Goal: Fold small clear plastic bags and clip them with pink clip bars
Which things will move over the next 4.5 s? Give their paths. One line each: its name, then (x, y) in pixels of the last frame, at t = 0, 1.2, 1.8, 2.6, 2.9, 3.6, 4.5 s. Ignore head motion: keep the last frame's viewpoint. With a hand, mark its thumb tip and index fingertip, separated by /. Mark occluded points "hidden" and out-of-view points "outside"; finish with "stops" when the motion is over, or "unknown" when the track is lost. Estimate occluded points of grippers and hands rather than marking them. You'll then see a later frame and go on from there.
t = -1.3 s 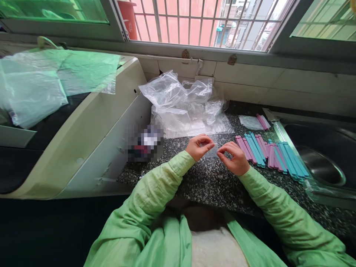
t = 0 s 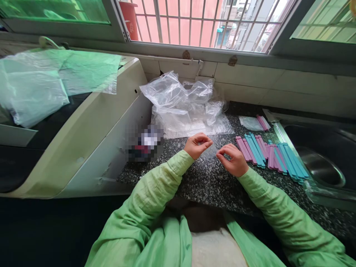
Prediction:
small clear plastic bag: (211, 152) (211, 155) (213, 150) (216, 154) (217, 152) (218, 151) (211, 144)
left hand: (215, 142)/(211, 145) (216, 146)/(212, 148) (214, 143)/(211, 146) (216, 151)/(214, 153) (214, 147)/(212, 148) (216, 149)/(214, 149) (208, 141)/(205, 141)
right hand: (217, 154)/(218, 156) (217, 153)/(217, 156) (220, 152)/(220, 155) (220, 151)/(222, 155) (224, 149)/(225, 153) (225, 148)/(226, 152) (240, 150)/(245, 151)

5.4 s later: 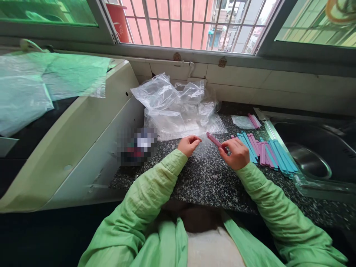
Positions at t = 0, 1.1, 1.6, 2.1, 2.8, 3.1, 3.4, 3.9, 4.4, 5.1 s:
small clear plastic bag: (204, 147) (203, 154) (202, 154) (202, 154) (203, 152) (201, 151) (199, 149) (198, 147) stops
pink clip bar: (216, 142) (208, 149) (207, 150) (207, 150) (208, 148) (208, 147) (211, 147) (219, 147) (220, 145) (221, 144)
left hand: (200, 141)/(201, 142) (205, 142)/(201, 149) (203, 142)/(203, 149) (203, 141)/(203, 148) (201, 139)/(200, 147) (199, 137)/(196, 145) (196, 134)/(194, 143) (194, 131)/(193, 140) (191, 129)/(191, 139) (192, 128)/(191, 138)
right hand: (220, 147)/(221, 148) (210, 155)/(215, 157) (211, 154)/(215, 157) (211, 154)/(215, 157) (214, 152)/(217, 153) (217, 151)/(219, 151) (222, 150)/(224, 151) (228, 148)/(230, 149) (231, 148)/(231, 148) (234, 148)/(233, 147)

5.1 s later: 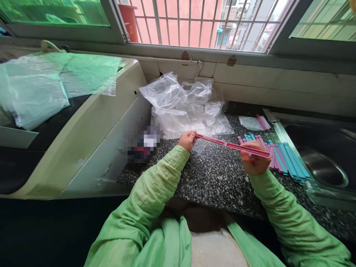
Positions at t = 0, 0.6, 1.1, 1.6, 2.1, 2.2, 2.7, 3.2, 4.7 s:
small clear plastic bag: (201, 145) (202, 145) (202, 145) (203, 146) (204, 146) (204, 146) (205, 147) (206, 148) (210, 148)
left hand: (198, 127)/(197, 137) (198, 129)/(197, 138) (198, 130)/(198, 139) (200, 130)/(199, 140) (201, 130)/(200, 140) (202, 130)/(200, 140) (203, 129)/(201, 140) (205, 133)/(201, 139) (212, 140)/(205, 141)
right hand: (241, 149)/(240, 148) (242, 150)/(241, 148) (235, 150)/(236, 148) (226, 150)/(228, 149) (226, 150)/(228, 150) (226, 150)/(228, 150) (226, 150)/(228, 151) (223, 151)/(225, 150) (225, 148)/(228, 147)

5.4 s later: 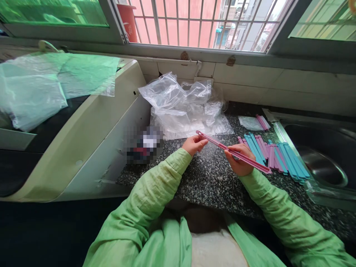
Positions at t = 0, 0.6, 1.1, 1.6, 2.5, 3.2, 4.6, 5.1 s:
pink clip bar: (228, 149) (225, 148) (221, 147) (211, 142) stops
left hand: (210, 140)/(206, 142) (210, 140)/(205, 141) (208, 139)/(205, 140) (211, 141)/(207, 142) (215, 144)/(210, 144) stops
right hand: (225, 150)/(228, 149) (223, 151)/(225, 150) (226, 152)/(227, 150) (225, 152)/(226, 151) (222, 151)/(222, 148) stops

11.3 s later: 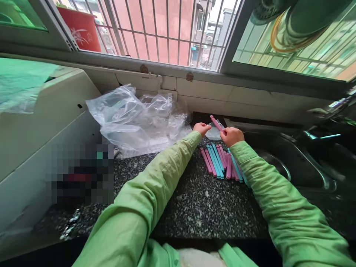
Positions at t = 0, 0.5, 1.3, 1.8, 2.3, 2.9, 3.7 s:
pink clip bar: (217, 125) (219, 130) (218, 132) stops
small clear plastic bag: (177, 123) (177, 123) (177, 123) (177, 123) (176, 127) (167, 129) (169, 167)
left hand: (211, 126)/(209, 130) (211, 132)/(210, 133) (198, 139)/(198, 140) (158, 158)/(160, 160) (175, 145)/(175, 142) (169, 143)/(170, 140) (161, 165)/(165, 160)
right hand: (221, 132)/(223, 133) (216, 134)/(218, 132) (201, 129)/(204, 130) (176, 129)/(178, 130) (180, 122)/(181, 121) (169, 122)/(169, 123) (173, 169)/(177, 169)

